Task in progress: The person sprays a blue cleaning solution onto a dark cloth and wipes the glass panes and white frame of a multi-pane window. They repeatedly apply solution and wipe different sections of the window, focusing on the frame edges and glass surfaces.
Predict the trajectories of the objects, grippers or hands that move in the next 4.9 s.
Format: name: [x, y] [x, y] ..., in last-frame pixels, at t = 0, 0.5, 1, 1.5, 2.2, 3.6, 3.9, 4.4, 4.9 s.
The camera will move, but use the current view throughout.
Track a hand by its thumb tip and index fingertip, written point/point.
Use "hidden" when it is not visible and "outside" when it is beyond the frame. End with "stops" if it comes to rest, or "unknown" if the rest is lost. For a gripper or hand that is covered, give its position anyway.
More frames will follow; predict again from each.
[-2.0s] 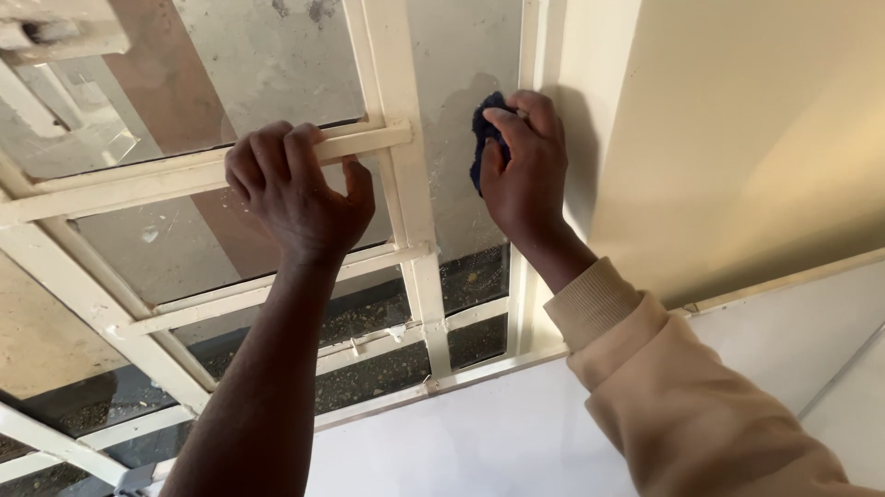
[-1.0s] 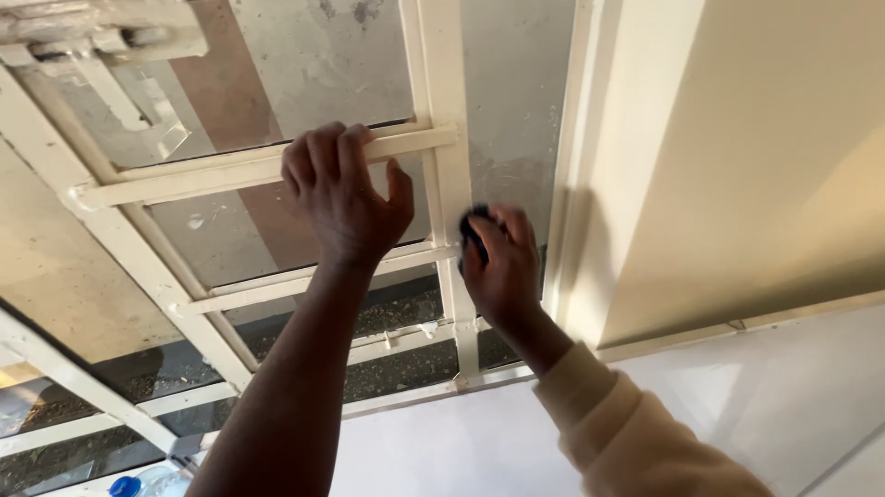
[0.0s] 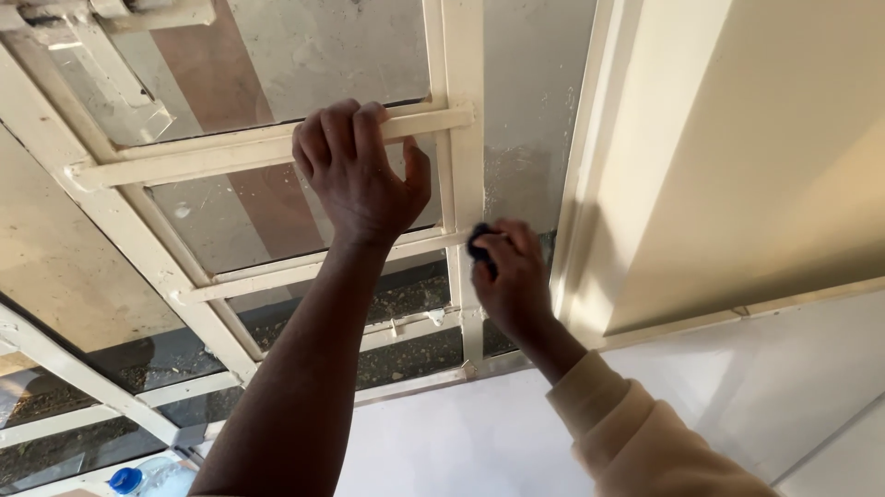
dark navy cloth: [481, 248] [472, 264] [448, 274] [442, 286] [450, 304] [471, 312] [476, 270] [463, 266] [490, 260]
right hand: [481, 261]/[477, 243] [469, 274]/[470, 257] [445, 273]/[447, 260] [447, 264]/[454, 253] [453, 295]/[454, 289] [471, 315]/[472, 302] [477, 275]/[481, 255] [463, 272]/[470, 251] [495, 255]/[503, 238]

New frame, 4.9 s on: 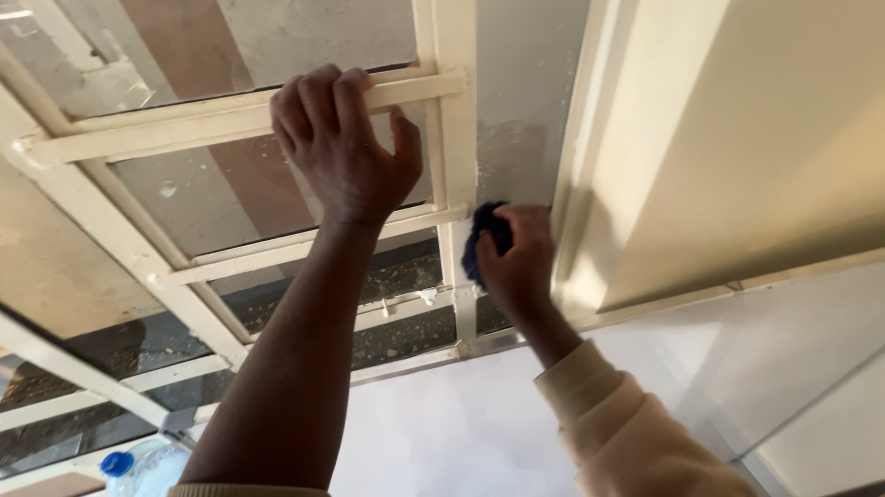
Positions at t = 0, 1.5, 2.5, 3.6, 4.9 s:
dark navy cloth: [484, 239] [523, 281] [515, 136] [495, 139] [508, 240]
right hand: [490, 233]/[497, 215] [542, 251]/[546, 241] [515, 119]/[522, 107] [495, 136]/[494, 129] [508, 241]/[511, 232]

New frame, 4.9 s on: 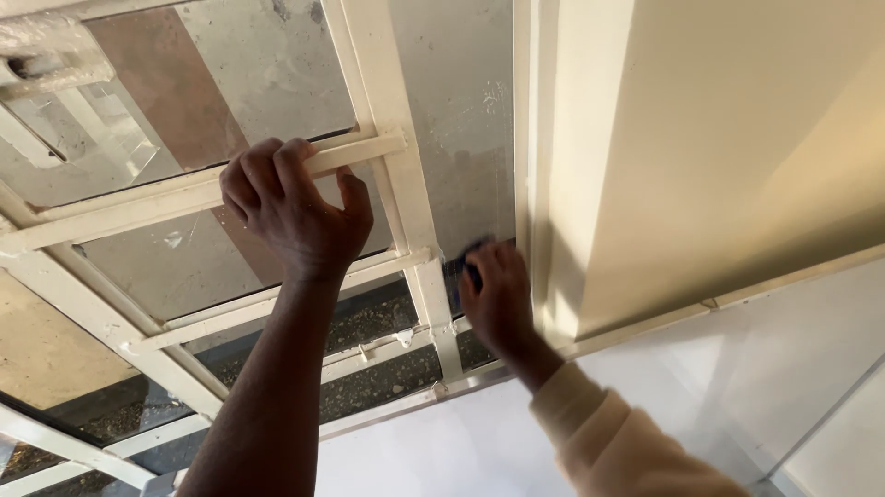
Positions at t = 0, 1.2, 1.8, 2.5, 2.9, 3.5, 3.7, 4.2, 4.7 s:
dark navy cloth: [466, 272] [478, 332] [448, 337] [516, 343] [483, 372] [404, 395] [414, 397] [347, 391] [321, 281]
left hand: [340, 174]/[313, 150] [347, 171]/[316, 146] [353, 178]/[315, 146] [488, 265]/[453, 240] [462, 318]/[478, 306] [386, 335]/[392, 336] [389, 356]/[398, 331] [314, 346]/[310, 332] [330, 289]/[322, 279]
right hand: [467, 274]/[467, 265] [493, 305]/[497, 299] [458, 303]/[459, 286] [528, 303]/[520, 283] [489, 316]/[484, 301] [391, 354]/[399, 336] [405, 341]/[402, 332] [393, 280]/[387, 265] [408, 266]/[392, 264]

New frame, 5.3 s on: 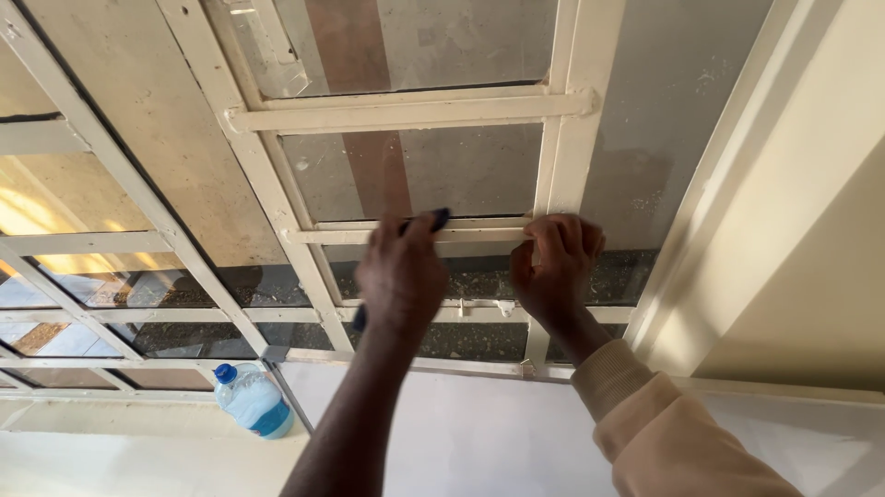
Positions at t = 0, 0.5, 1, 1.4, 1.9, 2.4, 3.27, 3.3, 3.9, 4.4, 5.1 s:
dark navy cloth: [422, 229] [461, 228] [347, 227] [453, 226] [324, 226] [305, 259] [305, 239] [307, 240] [300, 236] [307, 233] [328, 269]
left hand: [429, 232]/[431, 216] [465, 240]/[467, 221] [344, 235]/[345, 220] [453, 236]/[457, 222] [320, 242]/[314, 222] [286, 241]/[275, 242] [300, 238]/[292, 226] [306, 238]/[300, 227] [303, 239]/[297, 228] [316, 237]/[306, 225] [305, 244]/[290, 242]

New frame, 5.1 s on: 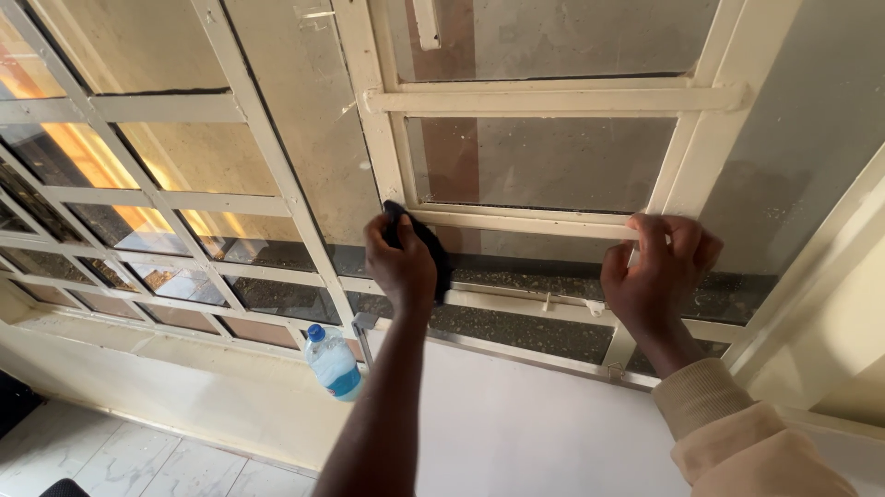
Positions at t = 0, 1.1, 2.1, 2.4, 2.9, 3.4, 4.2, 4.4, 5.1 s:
dark navy cloth: [422, 247] [463, 258] [478, 263] [542, 281] [410, 215] [418, 217] stops
left hand: [404, 220]/[390, 218] [418, 226]/[426, 228] [436, 226]/[446, 233] [510, 235]/[512, 244] [407, 219]/[405, 197] [405, 222]/[414, 204] [423, 226]/[426, 208] stops

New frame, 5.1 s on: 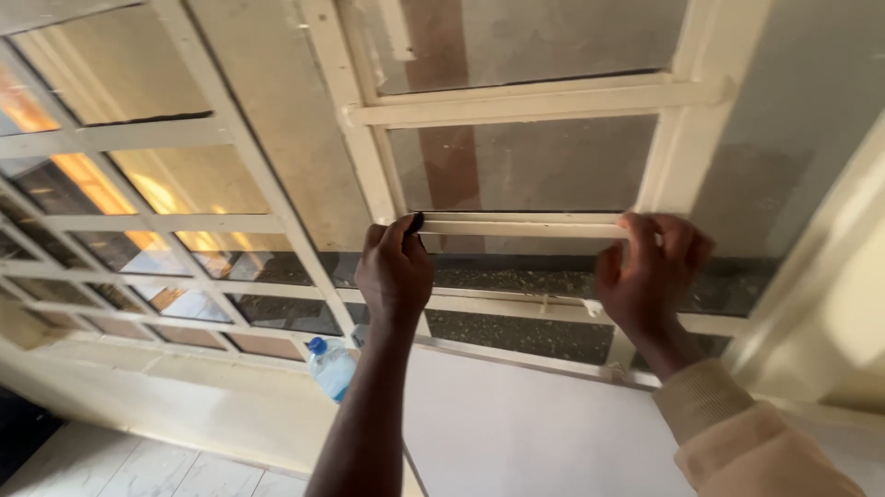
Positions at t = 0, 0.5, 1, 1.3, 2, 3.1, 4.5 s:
dark navy cloth: [415, 226] [415, 266] [401, 248] [405, 229] [582, 222] [413, 205] [413, 197]
left hand: [413, 234]/[414, 220] [407, 236]/[414, 223] [393, 229]/[390, 219] [405, 231]/[408, 219] [577, 235]/[579, 216] [421, 210]/[412, 207] [416, 206]/[408, 196]

